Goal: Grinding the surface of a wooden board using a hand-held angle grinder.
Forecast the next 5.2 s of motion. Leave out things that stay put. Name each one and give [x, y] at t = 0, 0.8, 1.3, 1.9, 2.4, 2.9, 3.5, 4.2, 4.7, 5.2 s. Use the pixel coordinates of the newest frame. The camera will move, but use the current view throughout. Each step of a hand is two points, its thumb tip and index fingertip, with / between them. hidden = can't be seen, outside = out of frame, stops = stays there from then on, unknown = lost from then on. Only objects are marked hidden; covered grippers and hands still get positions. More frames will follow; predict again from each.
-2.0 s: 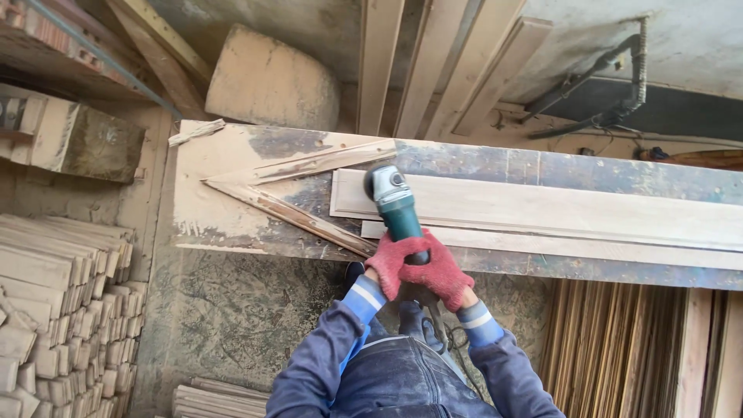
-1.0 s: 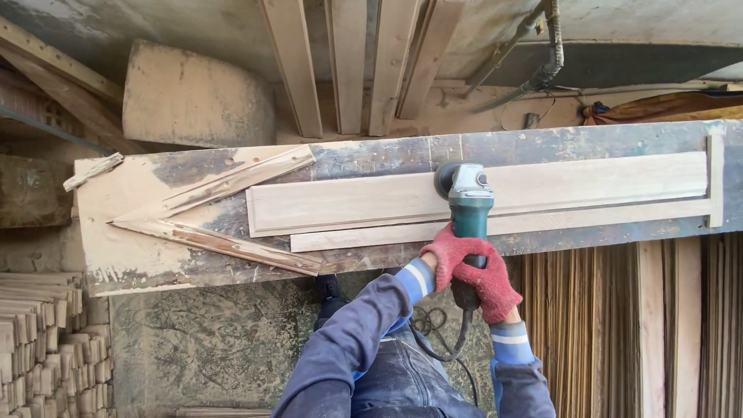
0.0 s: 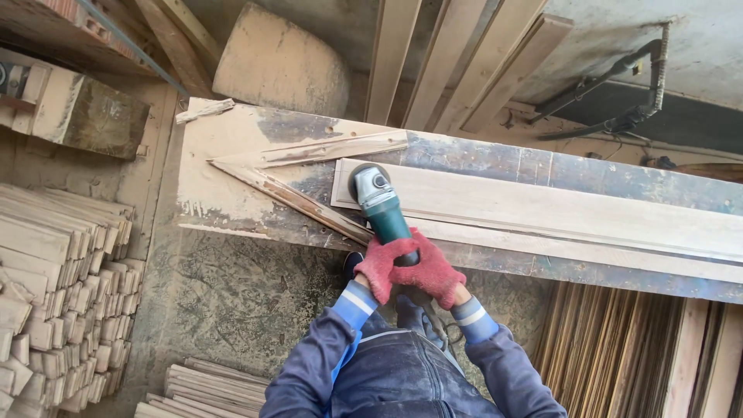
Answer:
teal and silver angle grinder: [384, 214] [526, 242] [549, 242] [578, 235] [579, 232] [651, 255] [628, 255] [557, 232] [565, 234] [636, 260]
left hand: [421, 240]/[407, 229] [549, 282]/[531, 260] [575, 279]/[552, 258] [599, 270]/[580, 252] [584, 250]/[556, 252] [532, 193]/[522, 175] [641, 285]/[609, 261] [589, 269]/[566, 252] [603, 268]/[580, 253] [663, 296]/[635, 275]
right hand: [376, 275]/[398, 228] [499, 292]/[516, 269] [521, 292]/[539, 272] [556, 290]/[569, 273] [562, 293]/[572, 267] [610, 296]/[624, 285] [594, 299]/[611, 286] [530, 288]/[549, 262] [548, 290]/[561, 254] [613, 307]/[627, 292]

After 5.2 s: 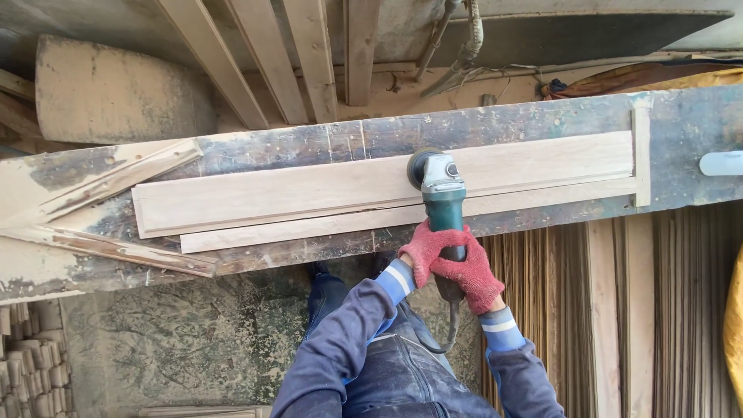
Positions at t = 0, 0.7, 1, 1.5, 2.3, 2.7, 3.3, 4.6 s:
teal and silver angle grinder: [443, 207] [414, 212] [412, 217] [361, 213] [389, 203] [410, 192] [253, 209] [360, 209]
left hand: [473, 236]/[457, 220] [457, 245]/[440, 231] [444, 250]/[430, 234] [388, 245]/[391, 227] [428, 227]/[416, 218] [445, 220]/[431, 205] [276, 249]/[288, 210] [395, 233]/[385, 220]
right hand: [420, 262]/[441, 241] [391, 271]/[413, 246] [387, 278]/[408, 252] [354, 278]/[374, 225] [376, 269]/[395, 228] [388, 253]/[407, 231] [241, 278]/[266, 230] [338, 275]/[360, 248]

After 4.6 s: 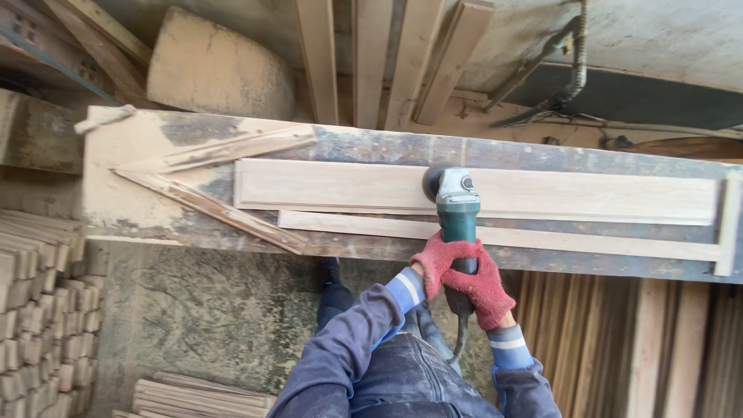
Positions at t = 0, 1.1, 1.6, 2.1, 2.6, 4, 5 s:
teal and silver angle grinder: [457, 216] [436, 225] [455, 228] [340, 219] [252, 210] [463, 211] [440, 240]
left hand: [486, 246]/[472, 232] [458, 272]/[456, 246] [485, 267]/[470, 249] [370, 246]/[365, 233] [292, 224]/[292, 216] [493, 249]/[481, 234] [464, 275]/[453, 256]
right hand: [431, 274]/[453, 253] [404, 281]/[432, 249] [428, 285]/[450, 260] [324, 282]/[357, 235] [241, 272]/[269, 217] [430, 263]/[452, 244] [407, 293]/[428, 270]

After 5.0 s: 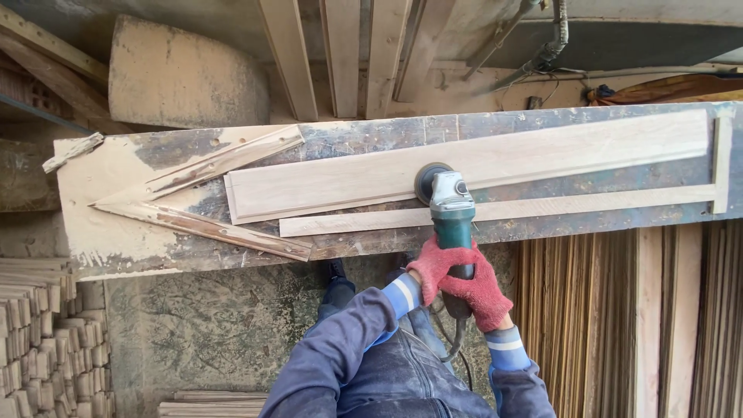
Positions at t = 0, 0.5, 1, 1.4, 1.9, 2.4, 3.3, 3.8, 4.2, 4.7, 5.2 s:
teal and silver angle grinder: [453, 224] [466, 212] [540, 231] [499, 222] [469, 218] [437, 226] [283, 233] [359, 206] [481, 202] [426, 205] [546, 192]
left hand: [483, 255]/[467, 237] [368, 164]/[367, 158] [419, 153]/[415, 142] [358, 158]/[351, 140] [488, 255]/[471, 234] [465, 260]/[451, 241] [328, 254]/[318, 238] [391, 240]/[384, 226] [508, 242]/[492, 226] [466, 238]/[443, 226] [574, 218]/[538, 214]
right hand: [430, 282]/[446, 256] [430, 269]/[452, 242] [503, 283]/[515, 261] [464, 273]/[486, 258] [444, 271]/[464, 256] [407, 278]/[432, 254] [282, 304]/[294, 246] [346, 273]/[379, 218] [448, 265]/[465, 245] [426, 272]/[431, 225] [518, 250]/[534, 226]

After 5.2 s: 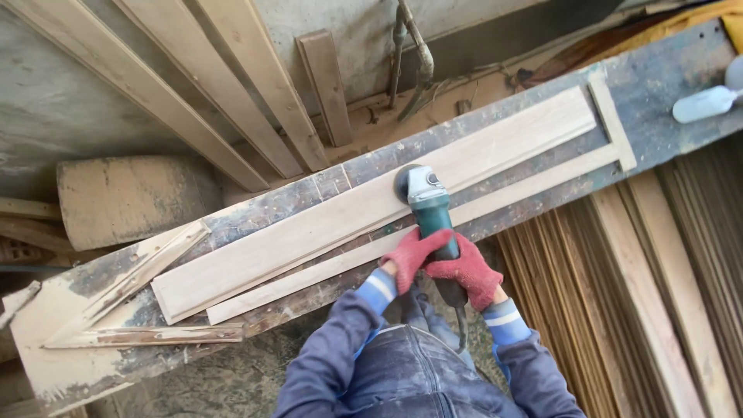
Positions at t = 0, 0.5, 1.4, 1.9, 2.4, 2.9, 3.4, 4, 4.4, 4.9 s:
teal and silver angle grinder: [432, 212] [455, 199] [415, 207] [456, 194] [455, 192] [468, 203] [486, 204] [425, 208] [483, 179] [432, 194]
left hand: [461, 231]/[443, 229] [330, 209]/[324, 199] [323, 212]/[323, 196] stops
right hand: [413, 277]/[429, 248] [437, 254]/[453, 234] [394, 262]/[411, 234] [431, 246]/[448, 221] [435, 243]/[450, 218] [448, 257]/[463, 230] [457, 256]/[471, 231] [418, 261]/[427, 228] [456, 225]/[472, 207] [415, 246]/[429, 219]

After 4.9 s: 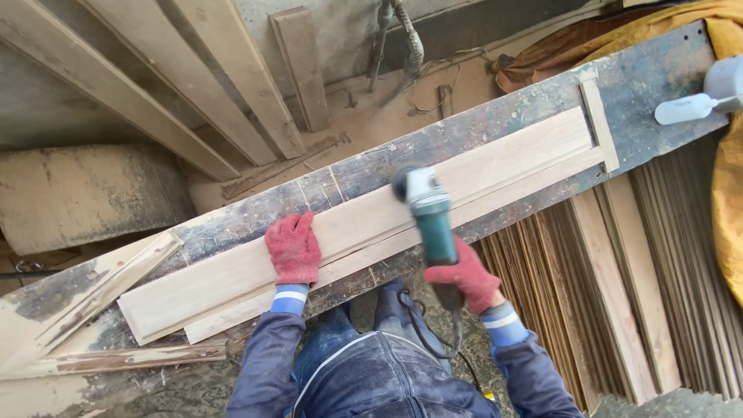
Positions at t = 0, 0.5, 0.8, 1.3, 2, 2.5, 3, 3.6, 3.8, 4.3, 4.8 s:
teal and silver angle grinder: [432, 218] [399, 235] [450, 217] [445, 215] [408, 240] [328, 262] [454, 211] [449, 211] [397, 233] [435, 214] [500, 197]
left hand: [311, 231]/[313, 216] [311, 230]/[313, 216] [311, 230]/[314, 216] [313, 231]/[315, 216] [263, 250]/[256, 237] [259, 248]/[256, 234] [262, 249]/[262, 235] stops
right hand: [415, 277]/[427, 243] [390, 300]/[400, 262] [426, 272]/[441, 244] [425, 272]/[439, 241] [391, 303]/[405, 270] [327, 327]/[338, 281] [430, 265]/[445, 237] [431, 268]/[447, 235] [388, 299]/[399, 254] [418, 272]/[430, 239] [471, 247]/[488, 226]

